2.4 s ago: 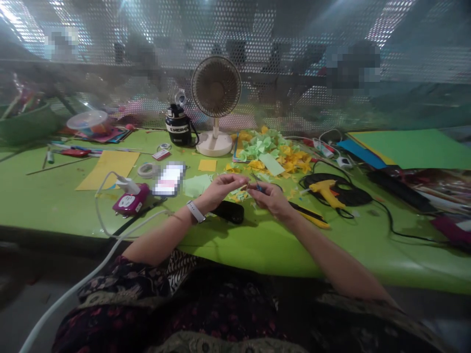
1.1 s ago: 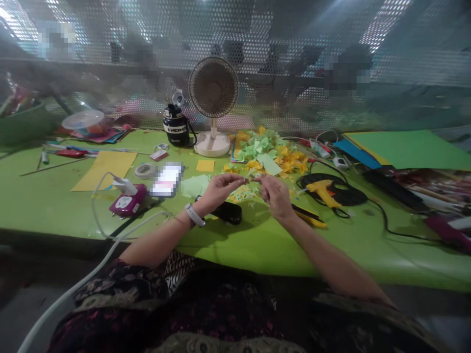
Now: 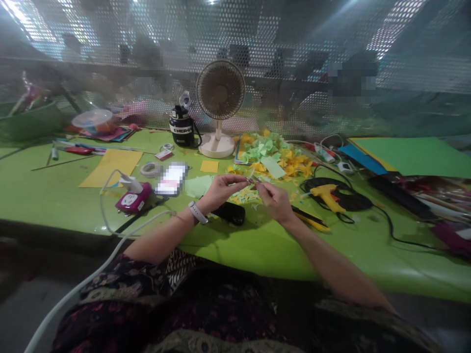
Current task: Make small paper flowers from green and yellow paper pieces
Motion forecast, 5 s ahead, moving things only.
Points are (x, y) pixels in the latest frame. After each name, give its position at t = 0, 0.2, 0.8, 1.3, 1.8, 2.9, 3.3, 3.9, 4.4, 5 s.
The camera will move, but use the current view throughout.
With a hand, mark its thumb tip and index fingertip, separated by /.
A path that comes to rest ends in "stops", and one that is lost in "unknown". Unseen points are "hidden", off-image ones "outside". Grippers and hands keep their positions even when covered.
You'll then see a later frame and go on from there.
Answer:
right hand: (256, 184)/(255, 194) (255, 185)/(255, 196) (253, 188)/(251, 197) (253, 190)/(251, 199) (250, 190)/(249, 187) (250, 194)/(248, 191) (249, 193)/(247, 190) (249, 195)/(248, 191) (251, 195)/(248, 191) (253, 192)/(249, 190)

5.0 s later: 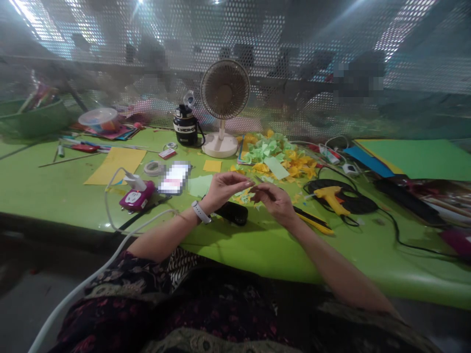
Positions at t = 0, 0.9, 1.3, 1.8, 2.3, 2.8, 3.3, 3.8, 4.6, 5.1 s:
small blue curling tool: (266, 194) (265, 197) (264, 198) (272, 190) (269, 195) (268, 196) (271, 191) (257, 201) (262, 213) (262, 213)
small green paper flower piece: (254, 183) (254, 181) (254, 182) (251, 178) (253, 185) (252, 181) (247, 181) (233, 167) hidden hidden
yellow paper flower: hidden hidden hidden hidden hidden hidden hidden hidden (241, 169) (250, 173)
left hand: (252, 185)/(248, 182) (250, 182)/(246, 180) (250, 182)/(246, 180) (250, 183)/(247, 180) (252, 192)/(253, 188) (252, 182)/(253, 181) (248, 179)/(244, 178) (234, 166)/(231, 164) (230, 179)/(224, 178) (234, 172)/(235, 166)
right hand: (256, 193)/(252, 190) (253, 196)/(249, 193) (251, 196)/(256, 194) (260, 188)/(264, 185) (257, 192)/(252, 190) (257, 193)/(251, 191) (256, 189)/(254, 183) (251, 202)/(250, 201) (247, 173)/(246, 174) (253, 180)/(257, 179)

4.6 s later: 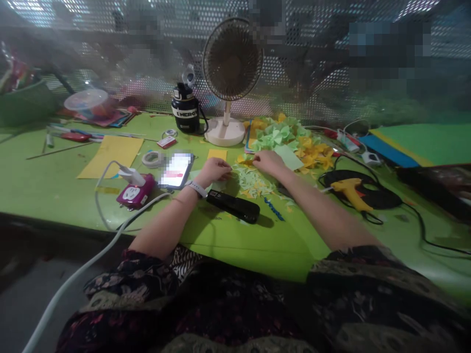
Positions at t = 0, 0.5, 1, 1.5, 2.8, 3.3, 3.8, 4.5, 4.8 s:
yellow hot glue gun: (351, 192) (351, 192) (351, 192) hidden (374, 166) (399, 156) (283, 185) stops
yellow paper flower: (248, 159) (261, 165) (258, 179) (252, 167) stops
left hand: (237, 171)/(230, 170) (243, 164)/(243, 156) (258, 184)/(251, 178) (254, 172)/(242, 170) (255, 174)/(247, 171) (253, 172)/(246, 170) (254, 173)/(246, 172) (257, 174)/(248, 174) (258, 173)/(248, 174)
right hand: (254, 163)/(253, 164) (264, 173)/(268, 171) (265, 186)/(266, 184) (309, 179)/(307, 179) (365, 175)/(372, 172) (360, 163)/(366, 164) (265, 193)/(280, 196) (269, 190)/(277, 193) (270, 190)/(279, 195)

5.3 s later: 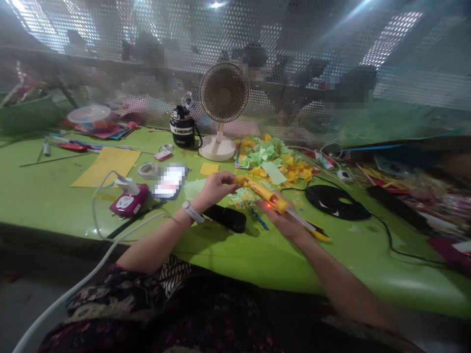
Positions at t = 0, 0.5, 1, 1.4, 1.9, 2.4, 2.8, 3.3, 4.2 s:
yellow hot glue gun: (267, 195) (268, 196) (267, 196) (266, 197) (301, 185) (325, 199) (325, 202) (326, 206) (326, 206)
left hand: (245, 186)/(237, 186) (246, 186)/(237, 186) (246, 186)/(236, 186) (244, 185)/(236, 185) (241, 180)/(235, 182) (239, 179)/(232, 181) (237, 175)/(233, 175) (238, 181)/(232, 181) (226, 193)/(224, 186)
right hand: (255, 201)/(264, 205) (255, 201)/(266, 206) (254, 201)/(266, 207) (253, 202)/(269, 209) (283, 192)/(296, 195) (315, 206)/(325, 207) (286, 186)/(286, 186) (242, 179)/(247, 175) (250, 179)/(252, 182)

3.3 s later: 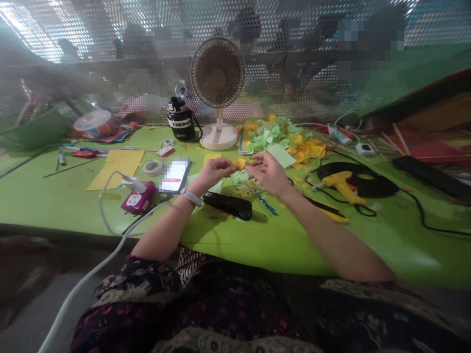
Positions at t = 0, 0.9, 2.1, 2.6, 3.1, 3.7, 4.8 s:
yellow paper flower: (239, 165) (249, 164) (245, 169) (245, 168) (243, 169) (241, 172) (240, 173)
left hand: (240, 169)/(235, 170) (231, 183)/(228, 176) (227, 178)/(230, 179) (238, 174)/(238, 171) (240, 175)/(234, 169) (243, 175)/(231, 169) (242, 174)/(229, 168)
right hand: (245, 166)/(250, 161) (254, 165)/(257, 168) (251, 170)/(254, 173) (251, 170)/(253, 174) (250, 172)/(249, 175) (247, 174)/(247, 177) (246, 175)/(245, 177)

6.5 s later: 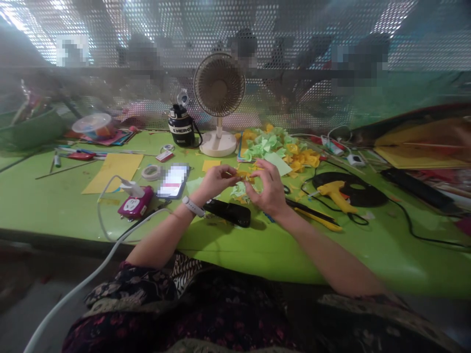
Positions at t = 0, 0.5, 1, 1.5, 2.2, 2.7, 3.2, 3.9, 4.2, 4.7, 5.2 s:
left hand: (244, 179)/(236, 177) (245, 181)/(236, 179) (246, 181)/(238, 181) (245, 180)/(238, 181) (244, 179)/(238, 180) (245, 179)/(238, 180) (246, 180)/(239, 181) (241, 174)/(238, 174) (240, 174)/(238, 173) (238, 171)/(236, 169) (242, 175)/(233, 180)
right hand: (247, 182)/(249, 177) (250, 180)/(250, 178) (251, 179)/(249, 178) (251, 178)/(251, 175) (250, 178)/(251, 173) (250, 181)/(249, 172) (250, 179)/(249, 172) (260, 171)/(257, 168) (254, 170)/(254, 170) (253, 172)/(251, 174) (249, 175)/(252, 169)

